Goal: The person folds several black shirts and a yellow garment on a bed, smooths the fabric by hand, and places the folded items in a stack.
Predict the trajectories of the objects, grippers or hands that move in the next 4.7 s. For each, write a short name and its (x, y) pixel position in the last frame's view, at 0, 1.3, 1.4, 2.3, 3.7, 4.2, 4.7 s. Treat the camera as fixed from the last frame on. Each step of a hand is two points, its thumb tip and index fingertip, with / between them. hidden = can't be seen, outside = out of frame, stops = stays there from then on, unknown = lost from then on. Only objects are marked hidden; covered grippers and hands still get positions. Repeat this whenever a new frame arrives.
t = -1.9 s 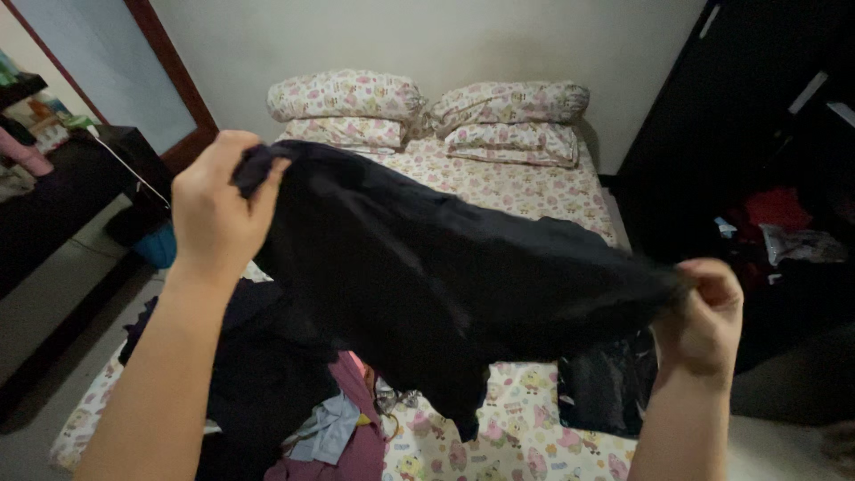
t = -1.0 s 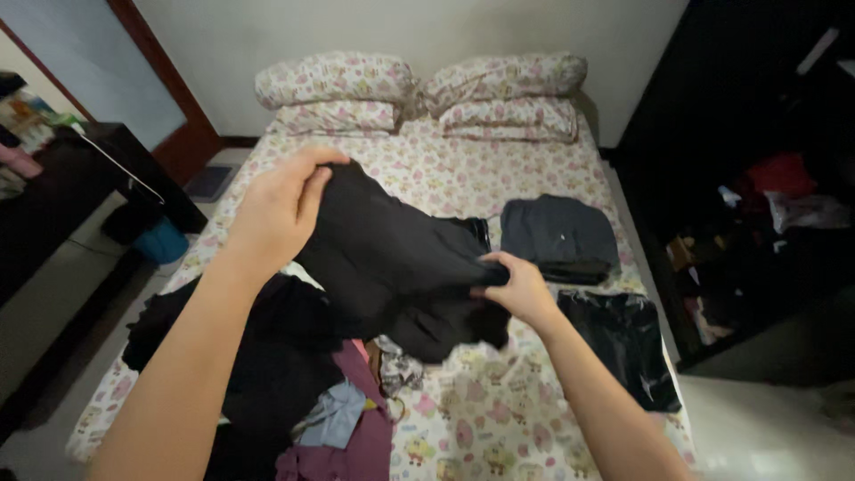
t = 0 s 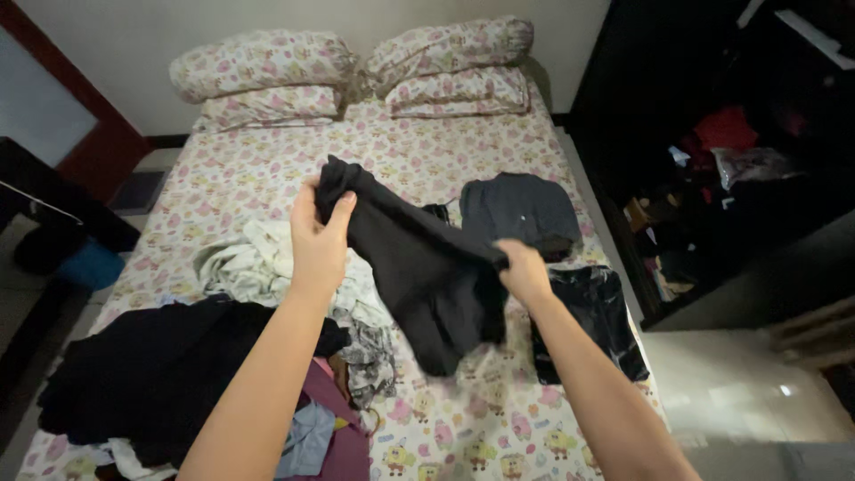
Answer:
black shirt: (425, 274) (448, 352) (447, 355) (449, 357) hidden (427, 237) (438, 235)
left hand: (354, 196)/(344, 181) (424, 392)/(404, 388) (424, 395)/(407, 392) (432, 419)/(420, 393) (354, 357)/(357, 332) (349, 363)/(353, 339) (353, 357)/(357, 336)
right hand: (503, 267)/(493, 244) (485, 390)/(491, 382) (484, 389)/(488, 381) (411, 362)/(404, 336) unknown

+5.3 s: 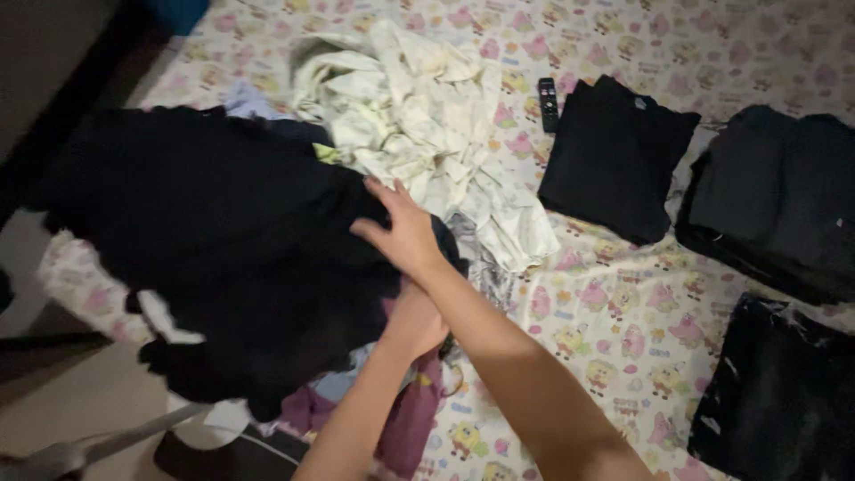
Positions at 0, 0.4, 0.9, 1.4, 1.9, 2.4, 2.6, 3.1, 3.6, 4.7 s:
black shirt: (254, 240) (343, 266) (522, 239) (854, 288) (588, 193) (495, 324) (566, 339) (745, 387) outside (720, 476)
left hand: (460, 307)/(461, 287) (287, 237)/(192, 175) unknown
right hand: (355, 229)/(388, 167) (345, 218)/(333, 195) unknown

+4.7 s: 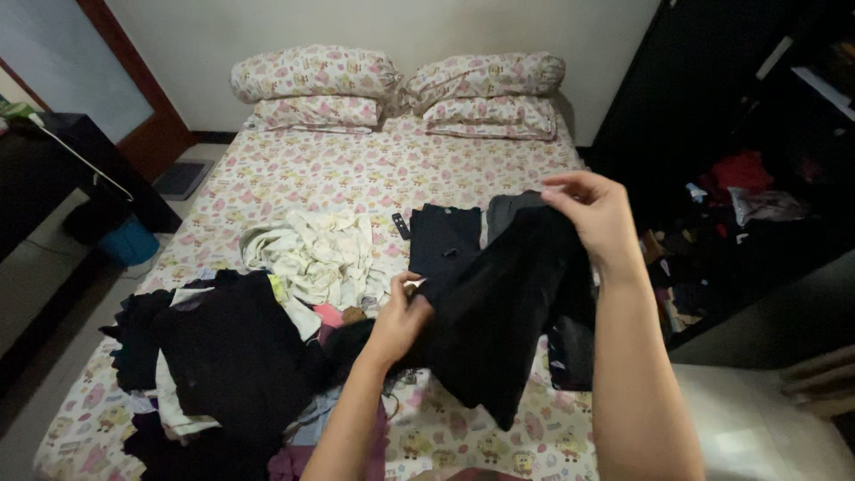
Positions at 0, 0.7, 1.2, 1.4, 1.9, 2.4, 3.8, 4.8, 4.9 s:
black shirt: (501, 314) (498, 340) (500, 329) (495, 335) (473, 348) (437, 364) (433, 332) (480, 327) (467, 330)
left hand: (423, 304)/(412, 280) (379, 318)/(386, 309) (493, 354)/(444, 302) (466, 342)/(446, 309) (404, 373)/(391, 317) (323, 350)/(330, 336) (288, 257)/(291, 249) (353, 286)/(346, 284) (345, 272)/(340, 274)
right hand: (546, 199)/(545, 187) (538, 223)/(539, 203) (480, 243)/(479, 225) (482, 246)/(480, 228) (504, 259)/(503, 243) (504, 270)/(501, 247) (557, 275)/(554, 254) (589, 236)/(585, 231) (586, 247)/(584, 242)

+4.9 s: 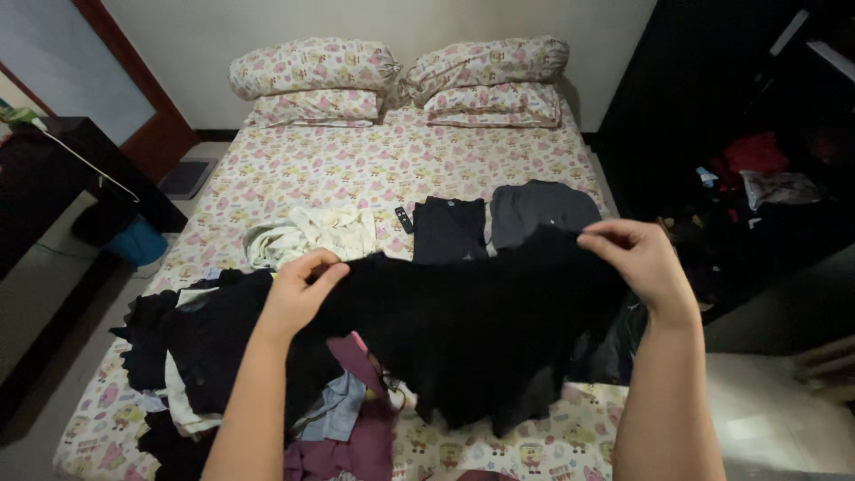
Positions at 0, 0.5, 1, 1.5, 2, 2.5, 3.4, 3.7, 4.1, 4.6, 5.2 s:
black shirt: (468, 327) (460, 309) (476, 259) (479, 301) (436, 281) (401, 296) (407, 247) (443, 248) (388, 281) (410, 286) (470, 279)
left hand: (343, 271)/(339, 273) (357, 223)/(360, 230) (489, 166)/(508, 168) (490, 230)/(465, 210) (495, 191)/(468, 144) (425, 203)/(407, 169) (313, 146)/(309, 137) (340, 162)/(326, 148) (310, 133)/(289, 117) (381, 191)/(354, 163) (366, 198)/(364, 158)
right hand: (588, 241)/(587, 236) (565, 209)/(560, 213) (505, 197)/(496, 176) (509, 226)/(497, 211) (492, 244)/(511, 223) (434, 304)/(426, 260) (569, 220)/(566, 209) (581, 213)/(569, 205) (479, 240)/(460, 240) (478, 258)/(490, 240) (553, 251)/(545, 227)

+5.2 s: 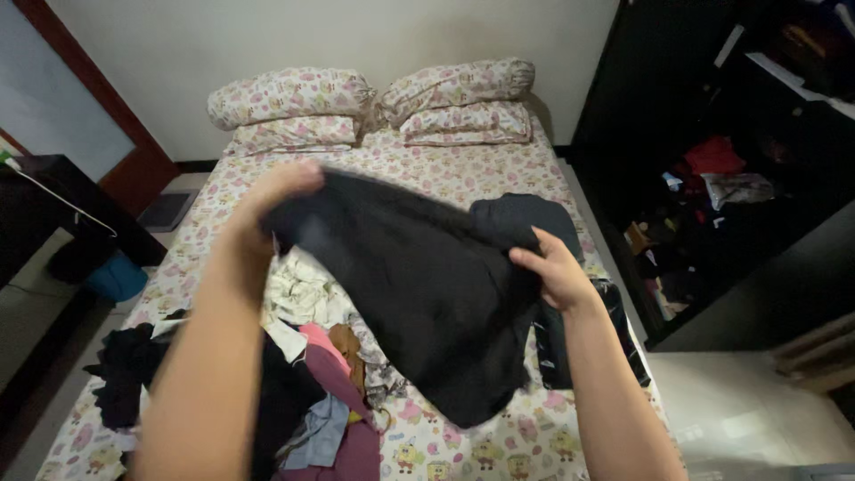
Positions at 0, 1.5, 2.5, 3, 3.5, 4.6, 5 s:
black shirt: (427, 287) (460, 364) (463, 334) (462, 328) (462, 328) (444, 262) (439, 245)
left hand: (317, 216)/(314, 178) (433, 418)/(432, 405) (431, 331)/(425, 327) (459, 329)/(456, 310) (421, 348)/(415, 327) (394, 324)/(372, 296) (395, 323)/(371, 296)
right hand: (511, 255)/(504, 233) (513, 429)/(507, 413) (492, 341)/(500, 335) (457, 327)/(462, 310) (443, 353)/(450, 325) unknown

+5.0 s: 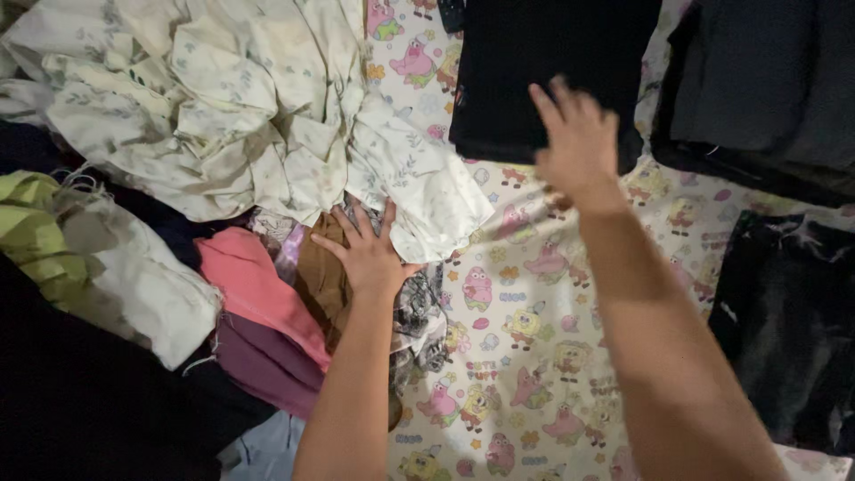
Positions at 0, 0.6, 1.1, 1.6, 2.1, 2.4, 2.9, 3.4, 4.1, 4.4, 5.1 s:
black shirt: (87, 394) (87, 394) (87, 394) (87, 394) (98, 282) (87, 254) (57, 204) (212, 324) (128, 330) (84, 391) outside
yellow garment: (37, 240) (37, 240) (37, 240) (37, 240) outside outside outside outside outside outside (28, 408)
left hand: (424, 269)/(389, 199) (424, 261)/(389, 193) (429, 271)/(379, 209) outside/(111, 467) outside outside outside outside unknown
right hand: (546, 156)/(538, 89) (568, 180)/(560, 126) (518, 281)/(508, 250) (163, 379)/(194, 294) outside outside outside outside unknown

